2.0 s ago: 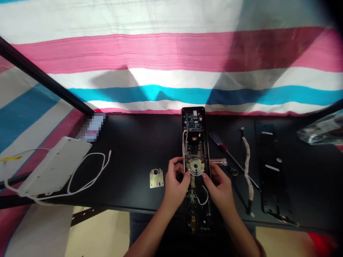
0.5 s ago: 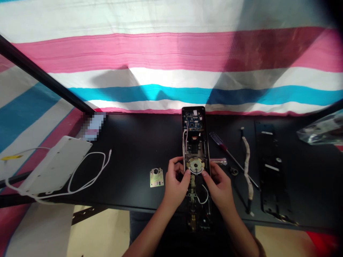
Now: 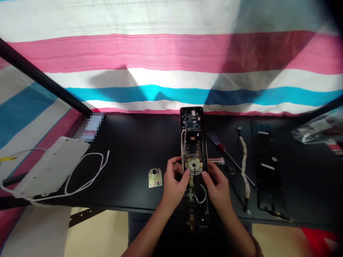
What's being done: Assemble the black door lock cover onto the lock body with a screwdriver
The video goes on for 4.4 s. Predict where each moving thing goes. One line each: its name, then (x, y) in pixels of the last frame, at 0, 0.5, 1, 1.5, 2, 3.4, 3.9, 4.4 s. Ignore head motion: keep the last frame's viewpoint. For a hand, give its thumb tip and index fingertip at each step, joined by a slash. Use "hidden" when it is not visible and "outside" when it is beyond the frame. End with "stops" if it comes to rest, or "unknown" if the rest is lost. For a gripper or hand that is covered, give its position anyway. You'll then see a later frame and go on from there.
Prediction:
square brass plate: (155, 178) (155, 178) (155, 179) (153, 178) (195, 174) (194, 171) stops
small metal ring: (232, 171) (224, 170) (215, 170) (191, 169) hidden hidden hidden hidden
red and blue screwdriver: (225, 151) (225, 151) (225, 151) (225, 151) (225, 151) (219, 149) (218, 149) (276, 143)
left hand: (187, 170)/(182, 161) (187, 169)/(182, 161) (157, 175)/(155, 166) (154, 173)/(154, 168) (197, 171)/(197, 165) (188, 181)/(181, 165) (184, 177)/(179, 162) (152, 151)/(154, 147)
right hand: (203, 172)/(204, 161) (228, 172)/(227, 167) (219, 176)/(216, 167) (199, 174)/(191, 163) (207, 173)/(205, 161) (222, 154)/(221, 147) (216, 145)/(215, 145) (269, 142)/(264, 139)

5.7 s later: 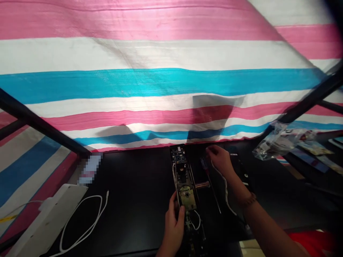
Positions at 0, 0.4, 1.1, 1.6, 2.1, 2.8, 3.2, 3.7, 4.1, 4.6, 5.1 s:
white wrapped connector cable: (226, 184) (216, 204) (216, 205) (207, 195) (216, 215) hidden hidden (208, 195) (209, 198) stops
right hand: (207, 151)/(205, 151) (187, 163)/(185, 165) (187, 163)/(184, 166) (185, 164)/(182, 163) (175, 165)/(174, 167) (176, 164)/(174, 166) (176, 164)/(173, 167) (183, 183)/(179, 182) stops

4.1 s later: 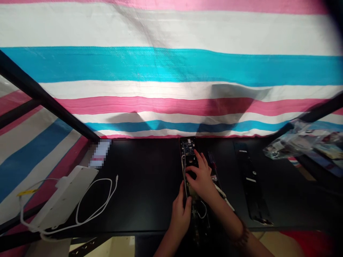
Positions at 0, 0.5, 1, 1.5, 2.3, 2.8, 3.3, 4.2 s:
white wrapped connector cable: (219, 190) (220, 191) (220, 191) (219, 190) (220, 190) (213, 179) (223, 190) (223, 190)
left hand: (189, 197)/(184, 181) (188, 197)/(184, 181) (189, 196)/(184, 181) (189, 197)/(184, 181) (188, 195)/(184, 181) (190, 197)/(184, 181) (191, 194)/(186, 181) (159, 171)/(160, 168)
right hand: (188, 173)/(186, 174) (190, 171)/(187, 174) (189, 172)/(187, 175) (189, 173)/(186, 173) (190, 173)/(187, 171) (200, 174)/(198, 170) (201, 186)/(198, 174) (236, 167)/(235, 166)

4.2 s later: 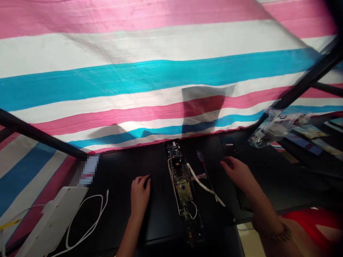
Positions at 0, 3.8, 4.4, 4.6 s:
black lock cover plate: (236, 163) (186, 195) stops
left hand: (150, 179)/(150, 175) (175, 181)/(172, 170) (178, 185)/(168, 172) (178, 188)/(168, 174)
right hand: (223, 162)/(223, 161) (197, 232)/(198, 212) (189, 184)/(186, 179) (188, 179)/(185, 179)

